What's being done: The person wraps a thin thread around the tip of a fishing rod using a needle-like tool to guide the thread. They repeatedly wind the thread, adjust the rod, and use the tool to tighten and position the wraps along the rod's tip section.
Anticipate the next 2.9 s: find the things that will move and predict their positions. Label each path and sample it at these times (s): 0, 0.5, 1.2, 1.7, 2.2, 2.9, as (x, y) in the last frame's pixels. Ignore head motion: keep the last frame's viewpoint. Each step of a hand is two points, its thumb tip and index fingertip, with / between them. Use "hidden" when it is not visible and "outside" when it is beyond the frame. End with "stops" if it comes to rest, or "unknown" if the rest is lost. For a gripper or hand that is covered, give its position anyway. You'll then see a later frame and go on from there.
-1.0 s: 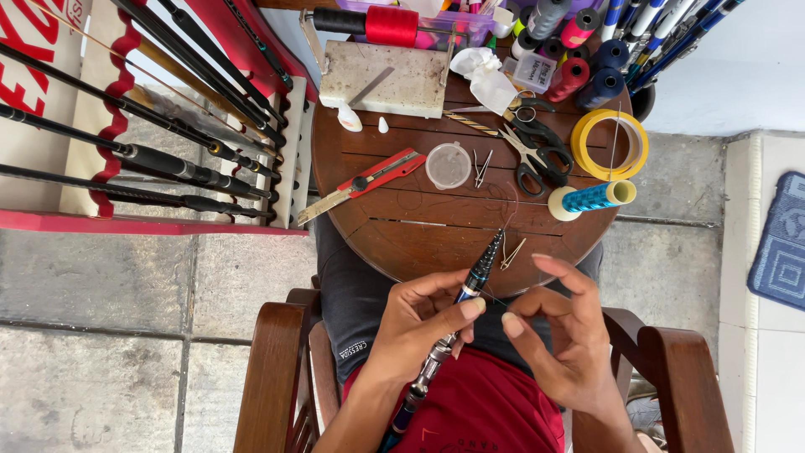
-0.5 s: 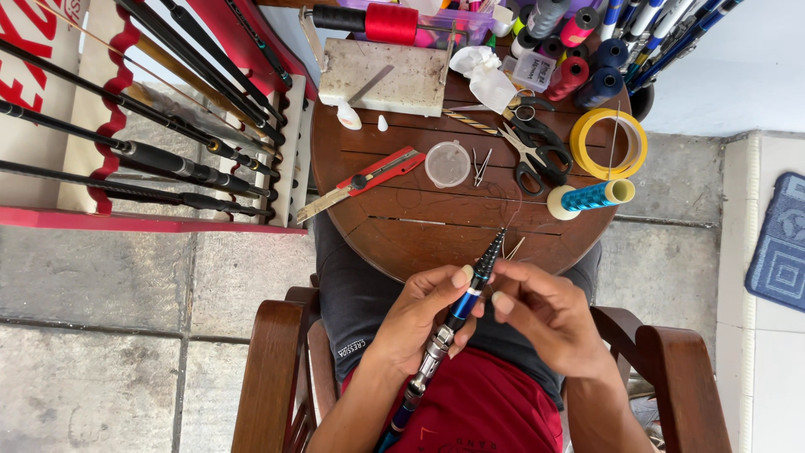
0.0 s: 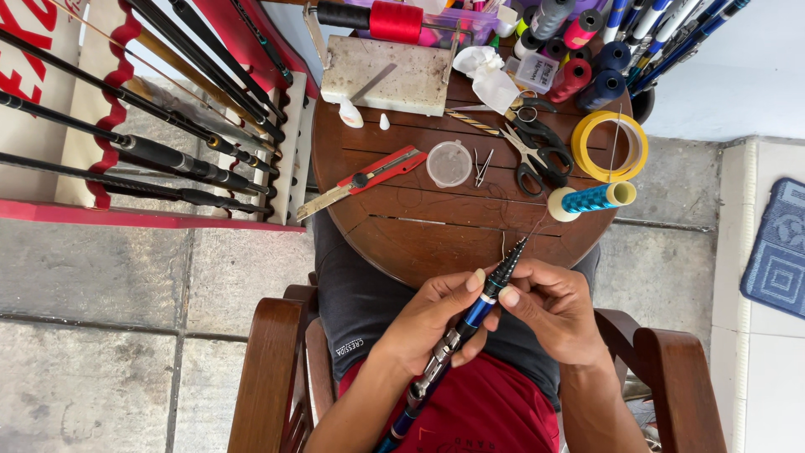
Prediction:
blue and black fishing rod: (479, 310) (481, 291) (485, 301) (484, 299) (488, 299) (491, 301)
left hand: (479, 278)/(509, 276) (486, 301)/(478, 278) (482, 284)/(486, 284) (475, 281)/(476, 276) (483, 285)/(484, 279) (485, 287)/(487, 280)
right hand: (504, 295)/(496, 282) (499, 285)/(497, 285) (500, 285)/(498, 282) (532, 306)/(534, 281) (523, 295)/(521, 285) (522, 297)/(518, 291)

